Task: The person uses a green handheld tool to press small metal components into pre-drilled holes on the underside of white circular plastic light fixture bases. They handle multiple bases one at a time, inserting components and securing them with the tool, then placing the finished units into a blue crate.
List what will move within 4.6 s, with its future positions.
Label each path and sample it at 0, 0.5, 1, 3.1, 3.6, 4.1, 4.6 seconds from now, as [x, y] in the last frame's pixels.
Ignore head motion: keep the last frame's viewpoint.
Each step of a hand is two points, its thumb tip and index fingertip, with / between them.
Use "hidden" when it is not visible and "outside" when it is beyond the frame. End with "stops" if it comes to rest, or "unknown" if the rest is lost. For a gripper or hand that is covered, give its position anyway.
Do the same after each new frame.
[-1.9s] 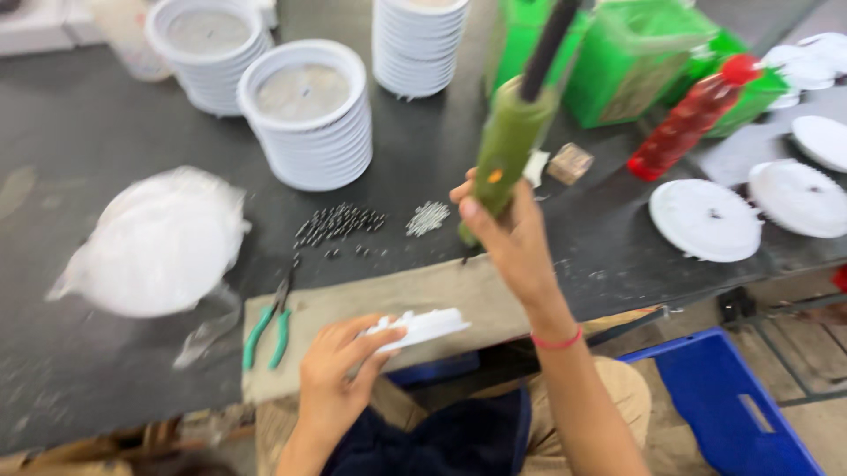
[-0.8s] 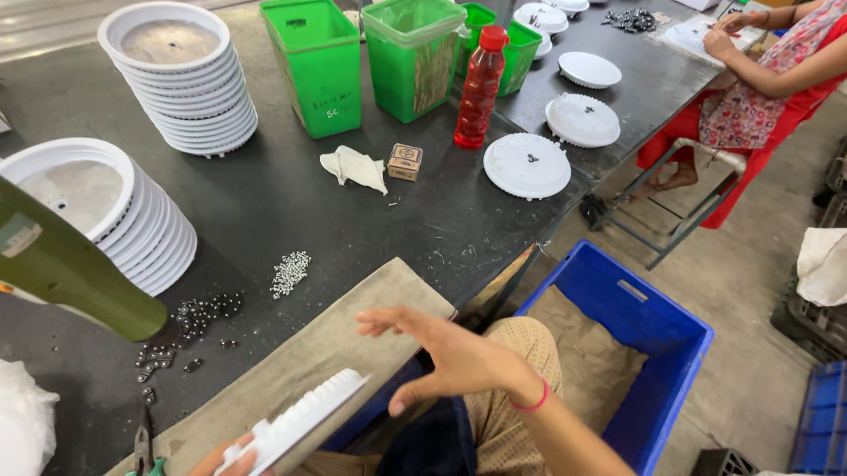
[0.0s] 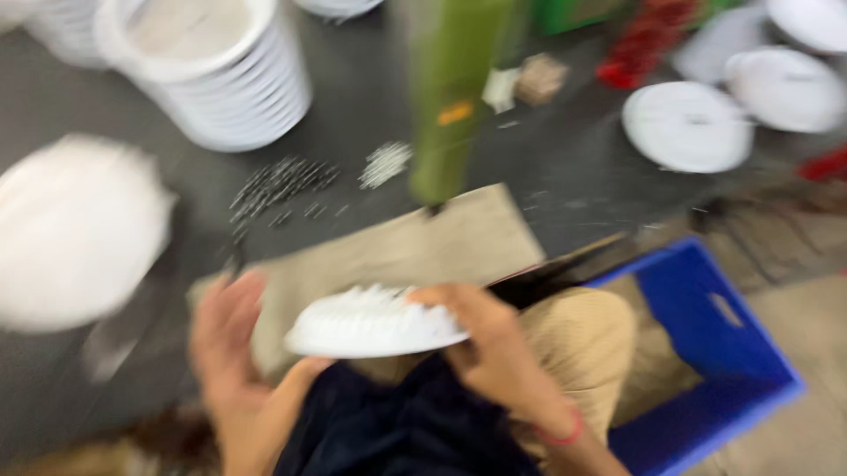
white round light fixture with cover: [377, 324] [379, 337] [381, 340] [389, 314] [385, 318] [390, 306] [400, 309]
left hand: [329, 362]/[229, 297] [396, 371]/[400, 344] [383, 378]/[392, 354] [378, 347]/[362, 327] [371, 347]/[358, 325] [381, 337]/[372, 309] [381, 340]/[386, 311]
right hand: [445, 336]/[421, 302] [432, 345]/[398, 312] [428, 352]/[390, 314] unknown

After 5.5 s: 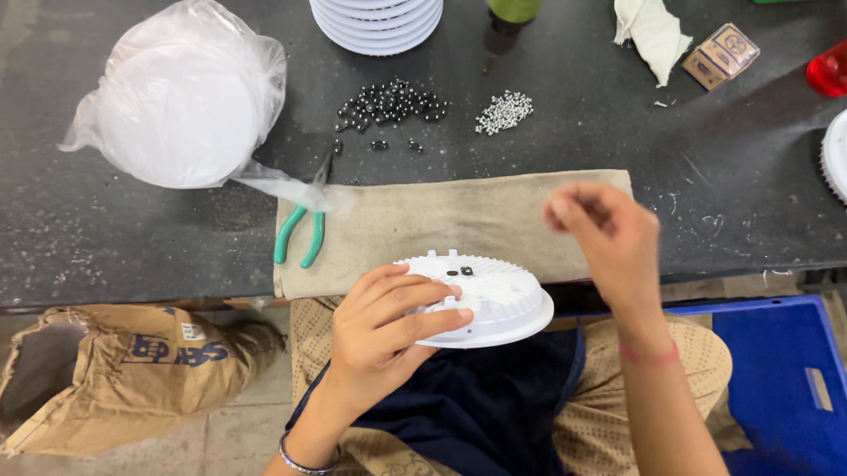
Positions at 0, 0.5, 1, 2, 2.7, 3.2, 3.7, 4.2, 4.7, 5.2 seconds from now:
green electric screwdriver: [512, 11] [512, 11] [512, 11] [512, 11] [512, 11] [512, 11] [512, 11] outside [802, 223] [780, 193]
white round light fixture with cover: [470, 300] [467, 307] [463, 311] [465, 300] [461, 297] [459, 291] [474, 283] [477, 276] stops
left hand: [442, 333]/[462, 311] [440, 346]/[458, 326] [448, 349]/[462, 334] [458, 327]/[469, 311] [454, 324]/[466, 303] [451, 322]/[458, 295] [451, 314]/[463, 289] [455, 304]/[459, 277] [461, 293]/[462, 271] [462, 295]/[464, 270]
right hand: [561, 203]/[558, 199] [542, 297]/[542, 280] [539, 310]/[538, 295] [530, 354]/[493, 324] [509, 347]/[484, 320] [503, 315]/[479, 303] [538, 224]/[564, 192] outside [743, 236]/[667, 263] [657, 205]/[626, 247]

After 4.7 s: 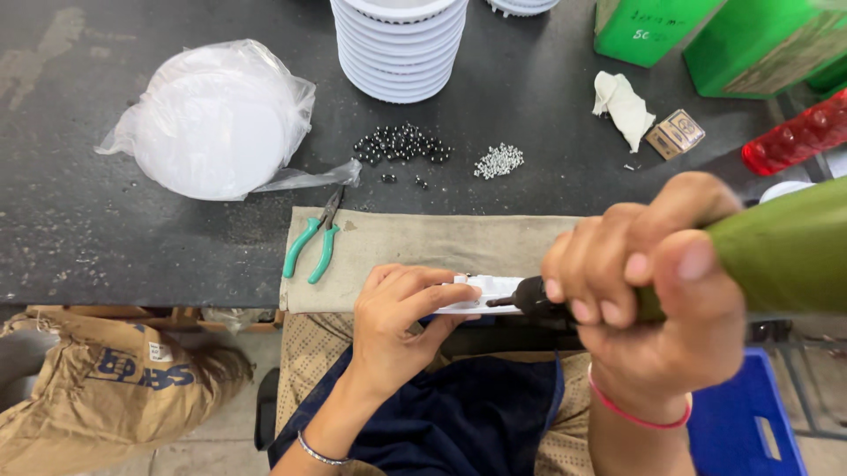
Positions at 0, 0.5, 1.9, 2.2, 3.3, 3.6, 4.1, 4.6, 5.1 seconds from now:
green electric screwdriver: [741, 258] [725, 238] [742, 211] [753, 108] [484, 133] stops
white round light fixture with cover: [483, 294] [479, 293] [475, 285] [464, 297] [450, 300] [445, 300] [457, 307] [626, 294] [708, 219]
left hand: [463, 312]/[468, 290] [463, 314]/[470, 290] [468, 302]/[456, 242] [439, 310]/[438, 273] [383, 286]/[393, 275] [380, 291]/[388, 272] [375, 295]/[380, 278] [452, 285]/[448, 246] [412, 265]/[404, 234]
right hand: [701, 249]/[648, 276] [642, 230]/[616, 266] [599, 213]/[601, 256] [622, 113]/[627, 143] [534, 334]/[506, 334] [515, 344]/[499, 336] [493, 383]/[517, 338] [640, 343]/[643, 321] [662, 265]/[689, 244]

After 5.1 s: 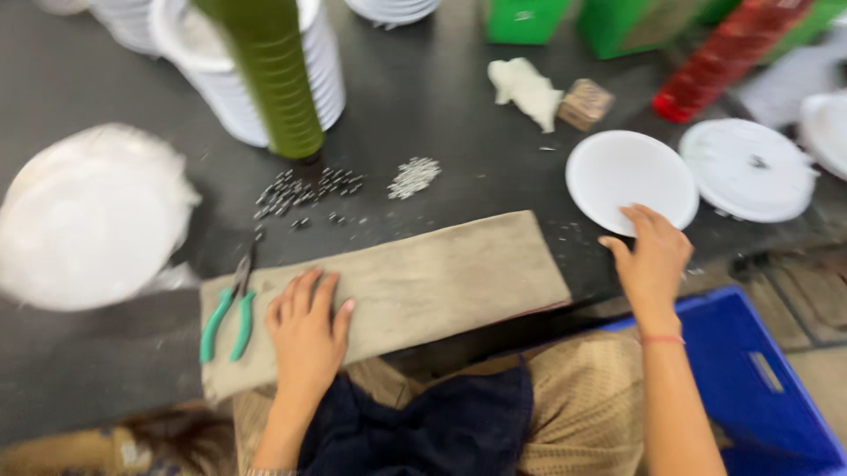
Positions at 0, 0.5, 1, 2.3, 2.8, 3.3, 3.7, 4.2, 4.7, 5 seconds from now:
white round ribbed fixture base: [205, 29] [205, 29] [205, 29] [205, 29] [205, 29] [205, 29] [205, 29] outside [297, 272] [388, 300]
white translucent diffuser cover: [93, 218] [93, 218] [93, 218] [97, 216] [144, 239] [65, 194] [51, 206] stops
left hand: [349, 306]/[332, 277] [358, 293]/[336, 265] [263, 309]/[219, 286] [189, 235]/[167, 232] [153, 276]/[130, 276] [113, 222]/[104, 220] [219, 95]/[195, 42] [209, 37]/[209, 24] [216, 343]/[230, 323] [307, 331]/[322, 315]
right hand: [604, 237]/[622, 210] [432, 256]/[428, 238] [427, 255]/[427, 229] [427, 251]/[426, 227] [425, 252]/[426, 228] [425, 253]/[426, 228] [425, 255]/[425, 229] [423, 255]/[424, 232] [429, 247]/[428, 227] [473, 233]/[469, 222]

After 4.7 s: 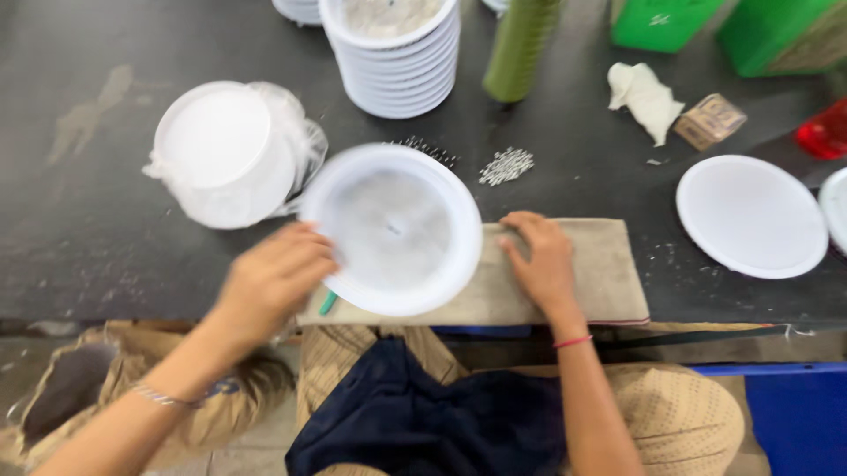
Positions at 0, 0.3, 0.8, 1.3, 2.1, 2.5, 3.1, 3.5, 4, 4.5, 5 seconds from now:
white round ribbed fixture base: [390, 229] [460, 277] [461, 281] [461, 281] [463, 280] [460, 321] [451, 340] [462, 280] [461, 271] stops
left hand: [312, 275]/[327, 260] [382, 287]/[399, 275] [376, 281]/[387, 257] [377, 279]/[386, 257] [380, 278]/[389, 251] [355, 277]/[390, 268] [378, 314]/[398, 298] [387, 297]/[378, 264] [449, 337]/[406, 255] [446, 316]/[409, 251] [398, 159]/[401, 154]
right hand: [506, 238]/[510, 218] [554, 232]/[552, 222] [542, 244]/[539, 236] [540, 246]/[537, 238] [467, 347]/[449, 331] [529, 373]/[525, 349] [523, 368]/[509, 344] [527, 307]/[546, 273] [509, 294]/[528, 255] [517, 283]/[529, 250] [515, 285]/[528, 250]

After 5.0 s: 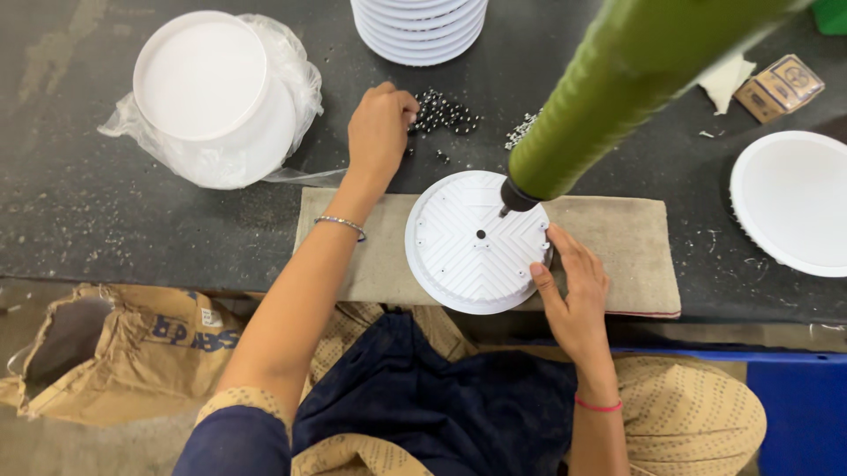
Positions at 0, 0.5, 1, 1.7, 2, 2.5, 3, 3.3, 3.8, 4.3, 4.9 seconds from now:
green electric screwdriver: [629, 79] [629, 79] [629, 79] [629, 79] [629, 79] [629, 79] [690, 115] [663, 140] [628, 161] [625, 125] [624, 140]
small black clip: hidden hidden [421, 124] [484, 244] [485, 247] [485, 247] [485, 243] [436, 212] [415, 211] stops
left hand: [412, 115]/[415, 109] [426, 122]/[419, 118] [423, 131]/[419, 125] [472, 253]/[479, 243] [447, 267]/[480, 244] [482, 255]/[481, 245] [485, 250]/[487, 237] [438, 222]/[438, 204] [417, 216]/[415, 201] stops
right hand: [534, 265]/[551, 228] [530, 266]/[548, 230] [528, 267]/[547, 230] [529, 269]/[548, 231] [529, 270]/[548, 233] [549, 195]/[650, 120] [566, 114]/[575, 152] [540, 160]/[550, 182] [525, 170]/[535, 189] [527, 146]/[535, 167] [513, 162]/[523, 181]

